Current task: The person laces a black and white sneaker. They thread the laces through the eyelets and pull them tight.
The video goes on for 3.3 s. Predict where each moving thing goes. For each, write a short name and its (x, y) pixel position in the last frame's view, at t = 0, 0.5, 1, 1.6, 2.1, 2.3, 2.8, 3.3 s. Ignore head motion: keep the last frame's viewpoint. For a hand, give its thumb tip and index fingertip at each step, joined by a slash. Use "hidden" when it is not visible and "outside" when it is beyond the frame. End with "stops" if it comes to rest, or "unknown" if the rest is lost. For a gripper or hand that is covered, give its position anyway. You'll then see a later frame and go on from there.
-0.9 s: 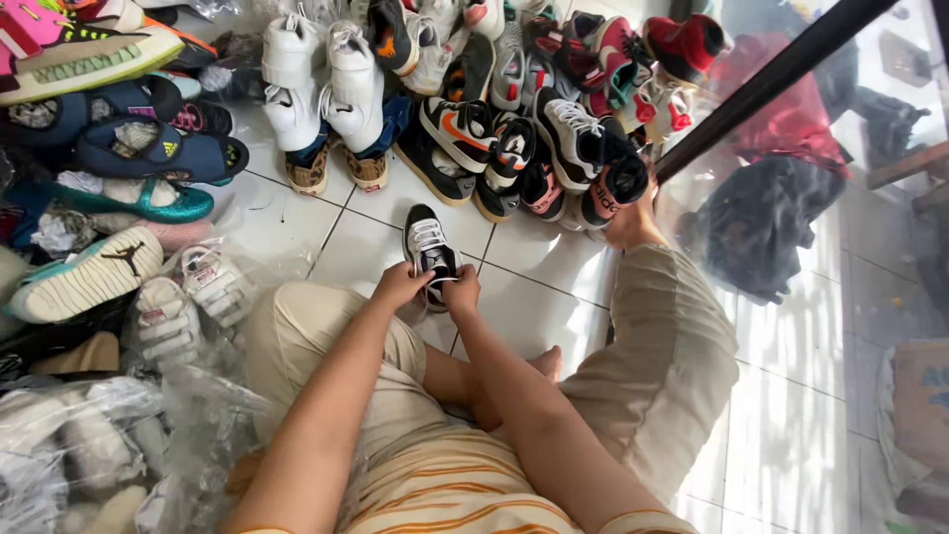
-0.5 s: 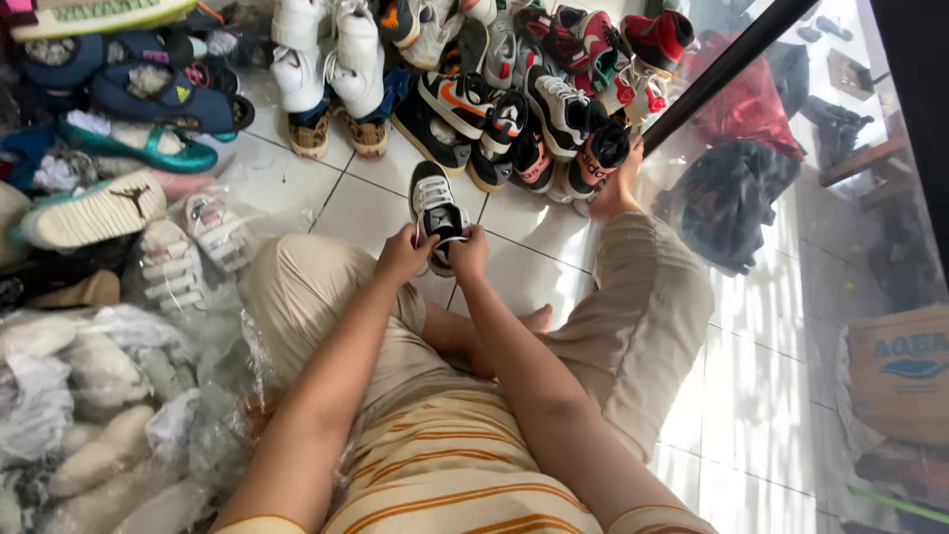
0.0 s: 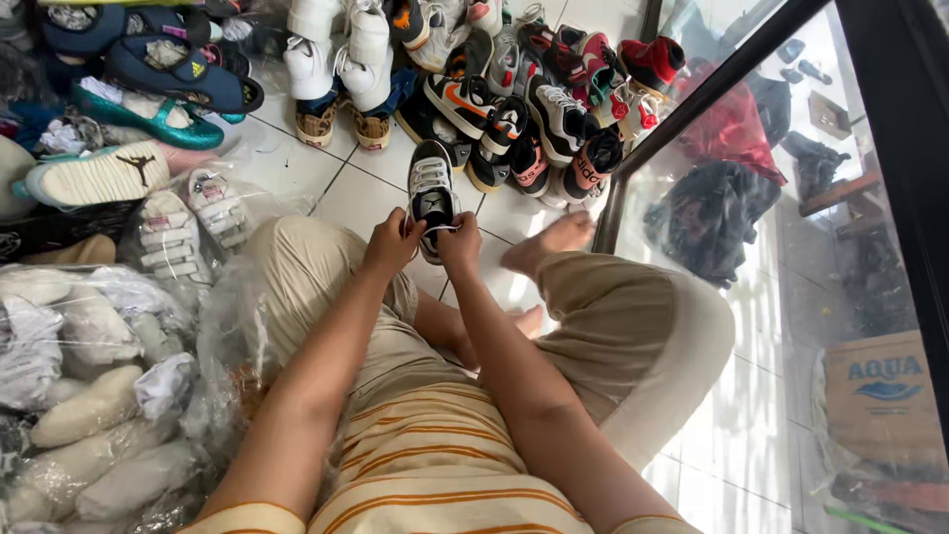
black and white sneaker: (432, 197) (451, 143) (447, 100) (432, 187) (423, 189) (416, 184) stops
white shoelace: (432, 193) (453, 136) (450, 96) (431, 179) (425, 173) (419, 171) (417, 167) (412, 174)
left hand: (422, 219)/(407, 232) (456, 174)/(426, 179) (462, 142)/(427, 139) (441, 174)/(414, 191) (423, 187)/(404, 196) (416, 187)/(397, 197) (394, 176)/(381, 197) (348, 167)/(326, 156)
right hand: (447, 228)/(456, 226) (464, 187)/(476, 188) (475, 156)/(490, 161) (451, 183)/(450, 201) (503, 132)/(501, 145) (524, 130)/(521, 144) (514, 138)/(507, 145) (480, 159)/(484, 163)

